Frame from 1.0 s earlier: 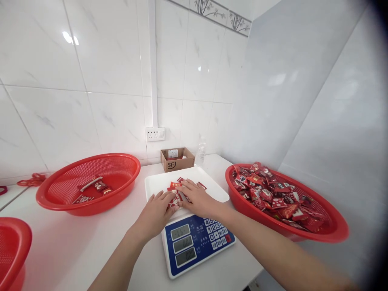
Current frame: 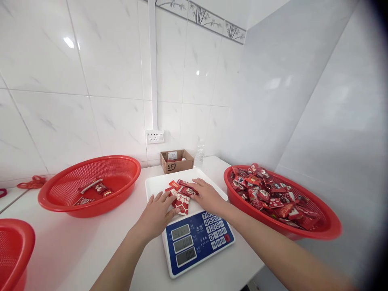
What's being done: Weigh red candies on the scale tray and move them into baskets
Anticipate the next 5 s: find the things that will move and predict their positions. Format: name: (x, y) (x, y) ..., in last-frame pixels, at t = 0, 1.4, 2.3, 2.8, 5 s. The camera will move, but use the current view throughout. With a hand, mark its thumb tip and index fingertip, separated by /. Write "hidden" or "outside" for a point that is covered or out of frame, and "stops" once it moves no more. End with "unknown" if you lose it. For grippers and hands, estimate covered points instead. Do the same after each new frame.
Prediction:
red plastic basket: (13, 253) (13, 253) (13, 253) (13, 253) outside
bunch of red and white candy packets: (181, 196) (185, 194) (192, 192) (189, 188) (183, 197)
left hand: (179, 208)/(177, 197) (180, 209)/(180, 198) (200, 196)/(187, 179) (209, 191)/(196, 182) outside
right hand: (192, 195)/(186, 183) (229, 212)/(226, 204) (237, 214)/(233, 207) (238, 214)/(233, 208) (229, 215)/(224, 210)

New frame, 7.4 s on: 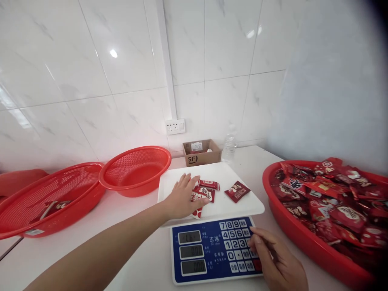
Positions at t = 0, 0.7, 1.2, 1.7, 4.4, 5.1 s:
bunch of red and white candy packets: (203, 194) (212, 188) hidden hidden hidden hidden
left hand: (208, 200)/(200, 177) (222, 188)/(210, 189) (168, 161)/(160, 163) (238, 172)/(222, 166) (176, 201)/(178, 185) (177, 204)/(181, 188)

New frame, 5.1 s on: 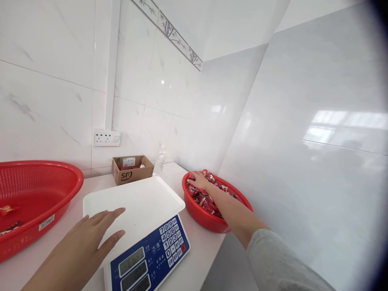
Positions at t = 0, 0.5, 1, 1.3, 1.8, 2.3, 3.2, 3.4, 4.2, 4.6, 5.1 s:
handful of red candy packets: hidden hidden hidden (207, 184) (173, 183) (127, 210) (125, 210) (122, 209) (122, 210) (128, 214) (137, 211)
left hand: (121, 229)/(122, 210) (119, 228)/(122, 212) (119, 229)/(121, 212) (119, 230)/(121, 212) (119, 231)/(122, 213) (116, 234)/(118, 212) (123, 231)/(123, 214) (122, 230)/(122, 208) (125, 233)/(122, 212) (129, 238)/(133, 219) (133, 239)/(137, 224)
right hand: (189, 181)/(190, 173) (196, 194)/(193, 188) (202, 201)/(197, 188) (206, 187)/(203, 182) (170, 177)/(169, 170) (135, 182)/(131, 176) (131, 207)/(120, 209) (128, 213)/(119, 215) (142, 205)/(135, 205) (139, 212)/(130, 210) (149, 206)/(143, 201)

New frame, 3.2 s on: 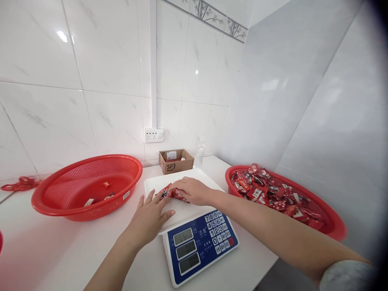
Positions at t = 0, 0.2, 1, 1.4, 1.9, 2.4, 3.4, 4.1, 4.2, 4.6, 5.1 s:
handful of red candy packets: (173, 193) (171, 192) (171, 193) (176, 197) (183, 196) (183, 193) stops
left hand: (173, 209)/(172, 197) (173, 209)/(171, 192) (175, 212)/(171, 195) (179, 216)/(180, 202) (183, 218)/(184, 206) (183, 216)/(181, 203) (177, 215)/(179, 201) (176, 214)/(180, 203) (176, 215)/(180, 204) (179, 216)/(179, 202) (181, 216)/(180, 203)
right hand: (178, 192)/(169, 192) (176, 196)/(169, 197) (187, 192)/(181, 191) (185, 197)/(177, 194) (193, 193)/(187, 189) (193, 185)/(185, 179) (246, 194)/(246, 186) (257, 174)/(254, 174) (259, 172)/(255, 172) (245, 170)/(242, 166) (211, 174)/(207, 167)

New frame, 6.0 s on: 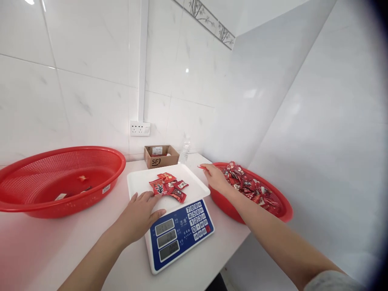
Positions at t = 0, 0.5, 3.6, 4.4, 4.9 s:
red plastic basket: outside outside (41, 203) (125, 168) (165, 152)
handful of red candy packets: (169, 187) (164, 187) (191, 177) stops
left hand: (163, 207)/(163, 196) (165, 208)/(164, 196) outside unknown
right hand: (205, 170)/(200, 165) (164, 184)/(162, 174) (190, 167)/(178, 158) (193, 166)/(181, 157) (203, 150)/(196, 143)

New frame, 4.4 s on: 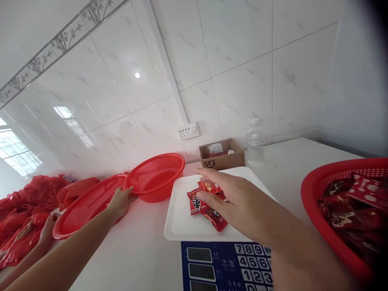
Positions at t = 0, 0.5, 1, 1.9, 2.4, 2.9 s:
red plastic basket: (127, 190) (148, 176) stops
handful of red candy packets: (207, 204) (207, 204) (215, 195) (218, 193) hidden hidden
right hand: (204, 189)/(194, 171) (216, 162)/(213, 147) (215, 166)/(210, 150) (221, 160)/(217, 148) (221, 157)/(217, 148) (217, 159)/(212, 149)

